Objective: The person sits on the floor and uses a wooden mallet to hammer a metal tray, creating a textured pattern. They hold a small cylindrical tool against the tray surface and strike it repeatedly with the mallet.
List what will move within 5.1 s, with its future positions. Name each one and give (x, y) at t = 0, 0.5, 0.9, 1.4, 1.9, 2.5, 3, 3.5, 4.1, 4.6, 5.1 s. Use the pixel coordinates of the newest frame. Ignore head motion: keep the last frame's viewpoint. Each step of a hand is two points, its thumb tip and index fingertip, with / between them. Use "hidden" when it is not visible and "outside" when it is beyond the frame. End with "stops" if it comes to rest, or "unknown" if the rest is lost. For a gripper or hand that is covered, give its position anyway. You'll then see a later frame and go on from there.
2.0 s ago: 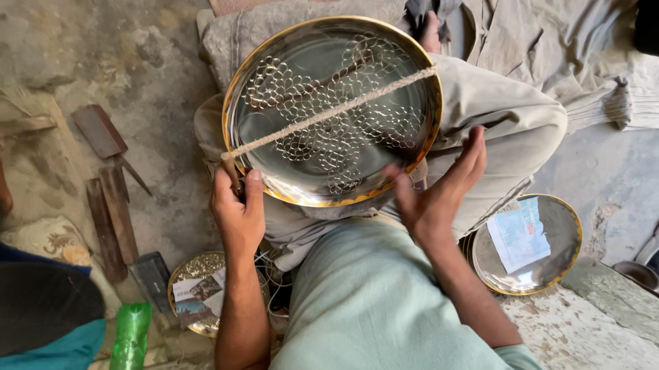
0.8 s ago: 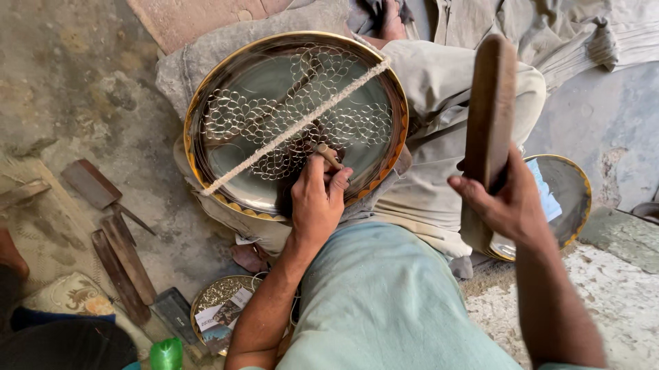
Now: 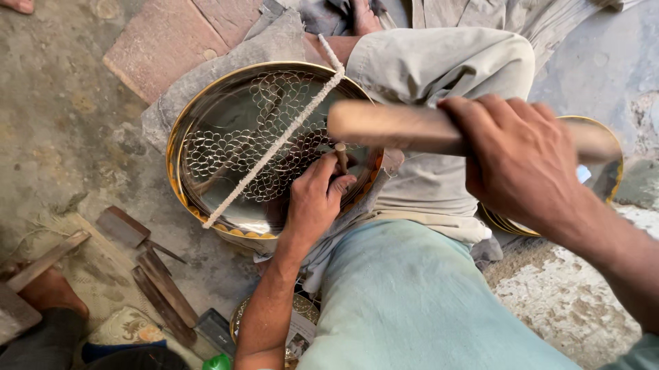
long wooden mallet: (474, 132) (479, 185) (466, 192) (514, 183) (444, 174) (376, 159) (447, 165) (471, 203) (462, 201) (446, 189) (372, 184)
small wooden-handled punch tool: (342, 157) (377, 170) (370, 177) (383, 185) (356, 176) (306, 183) (332, 176) (375, 183) (383, 189) (332, 173) (297, 191)
left hand: (356, 176)/(344, 155) (365, 185)/(382, 166) (359, 188)/(377, 174) (369, 198)/(386, 178) (352, 189)/(355, 163) (329, 187)/(316, 187) (347, 184)/(335, 166) (361, 194)/(372, 175) (361, 196)/(384, 179) (342, 191)/(336, 167) (318, 192)/(298, 180)
right hand: (469, 141)/(455, 105) (478, 198)/(479, 163) (468, 200)/(474, 170) (483, 189)/(510, 173) (457, 180)/(460, 146) (414, 144)/(387, 106) (443, 155)/(422, 122) (473, 215)/(471, 179) (464, 201)/(480, 173) (452, 171)/(433, 137) (431, 165)/(404, 128)

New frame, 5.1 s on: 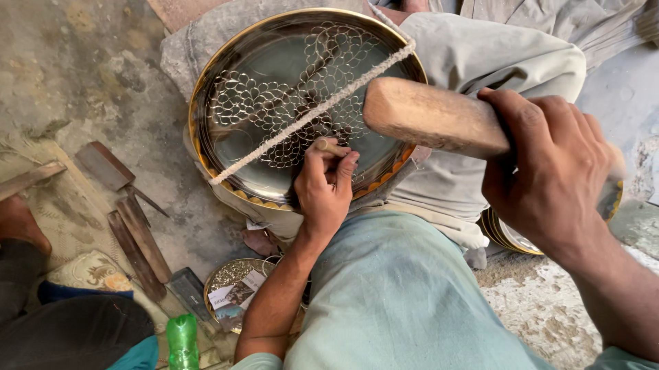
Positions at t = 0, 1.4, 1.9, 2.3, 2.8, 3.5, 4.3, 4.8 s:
long wooden mallet: (489, 128) (510, 179) (483, 147) (496, 160) (423, 151) (488, 155) (472, 170) (471, 158)
small wooden-handled punch tool: (333, 149) (416, 158) (388, 142) (338, 155) (321, 184) (372, 147) (390, 152) (329, 163)
left hand: (355, 154)/(336, 138) (393, 165)/(420, 151) (375, 162)/(385, 141) (352, 162)/(340, 148) (339, 166)/(318, 161) (370, 163)/(371, 139) (360, 156)/(383, 144) (341, 165)/(328, 155)
right hand: (499, 141)/(491, 90) (498, 199)/(529, 167) (488, 178)/(487, 142) (474, 156)/(456, 123) (404, 132)/(369, 105) (496, 169)/(484, 128) (481, 175)/(493, 148) (451, 147)/(439, 123)

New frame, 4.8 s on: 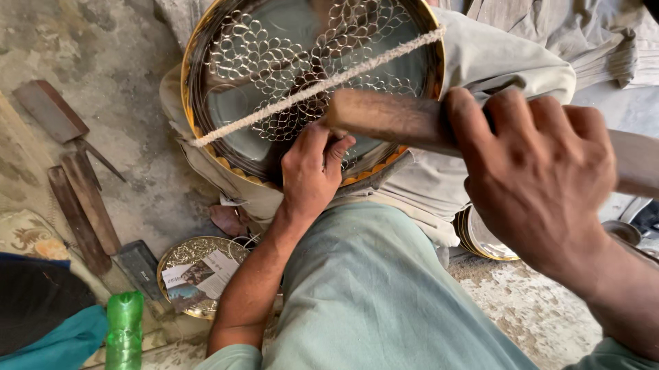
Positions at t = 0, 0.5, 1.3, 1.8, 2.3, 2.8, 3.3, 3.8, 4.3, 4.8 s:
long wooden mallet: (505, 139) (445, 135) (533, 84) (484, 159) (450, 188) (433, 160) (540, 133) (521, 145) (541, 102) (525, 66)
small wooden-handled punch tool: (335, 133) (313, 173) (275, 178) hidden hidden hidden (362, 93) (396, 119) hidden hidden
left hand: (347, 136)/(335, 123) (325, 150)/(313, 147) (297, 169)/(279, 163) (241, 227)/(236, 236) (250, 210)/(242, 218) (238, 208)/(228, 210) (374, 109)/(370, 83) (380, 123)/(410, 102) (340, 132)/(346, 116) (296, 126)/(297, 108)
right hand: (478, 128)/(474, 98) (422, 109)/(401, 90) (503, 135)/(536, 101) (459, 168)/(495, 141) (465, 182)/(478, 154) (423, 181)/(439, 157) (523, 183)/(553, 151) (499, 154)/(533, 130) (508, 103)/(518, 66) (498, 66)/(504, 21)

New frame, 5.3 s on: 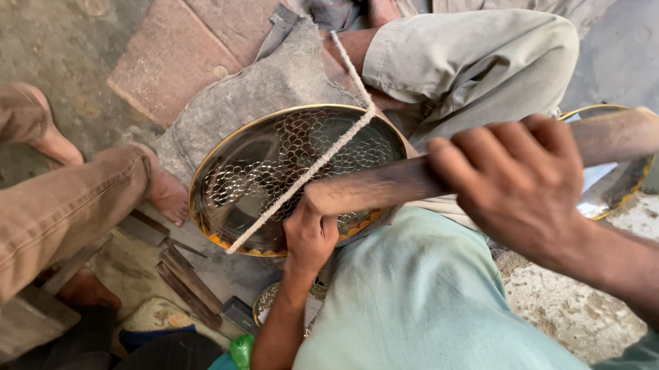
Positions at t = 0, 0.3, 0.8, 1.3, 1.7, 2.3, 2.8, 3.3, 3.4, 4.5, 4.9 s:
long wooden mallet: (484, 164) (488, 167) (411, 141) (357, 153) (410, 132) (448, 130) (407, 173) (470, 172) (446, 172) (477, 220) (507, 211)
small wooden-handled punch tool: hidden hidden (184, 281) (161, 248) (160, 267) (313, 212) (327, 206) (343, 198) (348, 195) (388, 218) (394, 213)
white rope: (306, 177) (306, 177) (306, 177) (266, 147) (235, 130) stops
left hand: (329, 207)/(328, 190) (339, 206)/(341, 192) (198, 258)/(179, 257) (184, 245)/(171, 240) (184, 256)/(168, 253) (329, 214)/(314, 204) (344, 207)/(330, 200) (355, 202)/(342, 193) (360, 201)/(348, 186) (373, 224)/(389, 213) (380, 226)/(393, 208)
right hand: (450, 154)/(441, 141) (461, 158)/(460, 150) (397, 167)/(415, 141) (350, 137)/(345, 102) (397, 163)/(416, 138) (420, 158)/(444, 132) (415, 166)/(388, 141) (454, 168)/(436, 148) (462, 177)/(449, 144) (485, 228)/(480, 204) (497, 216)/(516, 197)

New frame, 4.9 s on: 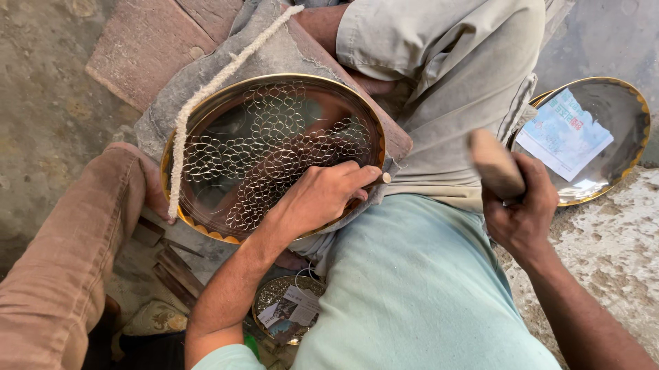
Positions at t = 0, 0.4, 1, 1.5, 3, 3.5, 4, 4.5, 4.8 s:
long wooden mallet: (501, 173) (461, 178) (421, 122) (461, 127) (445, 171) (439, 153) (424, 135) (387, 147) (441, 137)
small wooden-handled punch tool: (378, 179) (369, 178) (312, 179) (332, 175) (360, 180) (332, 178) (299, 188) (304, 207) (313, 188)
left hand: (364, 193)/(377, 173) (352, 187)/(366, 173) (332, 182)/(317, 179) (343, 178)/(332, 168) (337, 187)/(357, 170) (336, 186)/(331, 172) (320, 186)/(307, 185) (318, 193)/(306, 188) (327, 184)/(316, 173)
right hand: (491, 180)/(510, 155) (467, 193)/(470, 160) (425, 119)/(389, 90) (449, 132)/(417, 107) (457, 188)/(451, 151) (448, 165)/(429, 129) (448, 151)/(435, 112) (375, 144)/(347, 125) (420, 130)/(392, 114)

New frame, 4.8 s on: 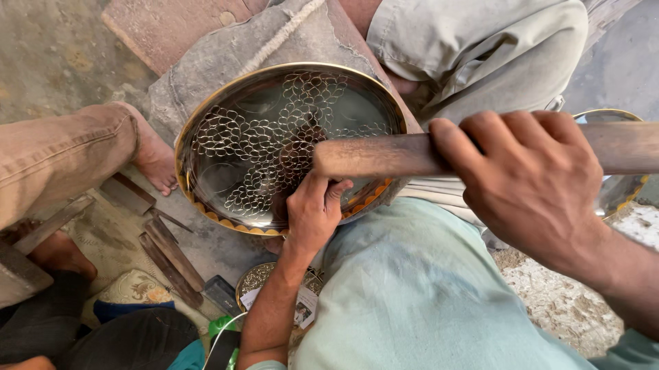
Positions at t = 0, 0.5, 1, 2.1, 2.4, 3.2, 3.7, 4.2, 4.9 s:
round gold-rimmed metal tray with scale pattern: (290, 149) (290, 149) (290, 149) (290, 149) (290, 149) (302, 143) (301, 145) (297, 141) (294, 148)
long wooden mallet: (489, 152) (480, 167) (507, 179) (445, 155) (440, 148) (426, 54) (413, 70) (404, 72) (400, 93)
small wooden-handled punch tool: (332, 182) (371, 171) (394, 183) (335, 179) (342, 172) (118, 185) (176, 234) (217, 251) (233, 172)
white rope: (278, 38) (278, 38) (278, 38) (278, 38) (278, 38) (219, 88) (240, 87) (231, 128) (243, 108)
left hand: (347, 181)/(336, 167) (360, 183)/(369, 164) (370, 183)/(395, 174) (348, 180)/(338, 171) (350, 181)/(342, 165) (141, 175)/(128, 165) (184, 234)/(176, 225) (234, 233)/(229, 236) (250, 176)/(227, 163)
right hand: (465, 141)/(442, 121) (483, 179)/(494, 152) (488, 192)/(512, 168) (468, 170)/(451, 128) (467, 168)/(456, 127) (404, 123)/(429, 94) (406, 125)/(426, 95) (402, 125)/(424, 95) (397, 140)/(418, 106)

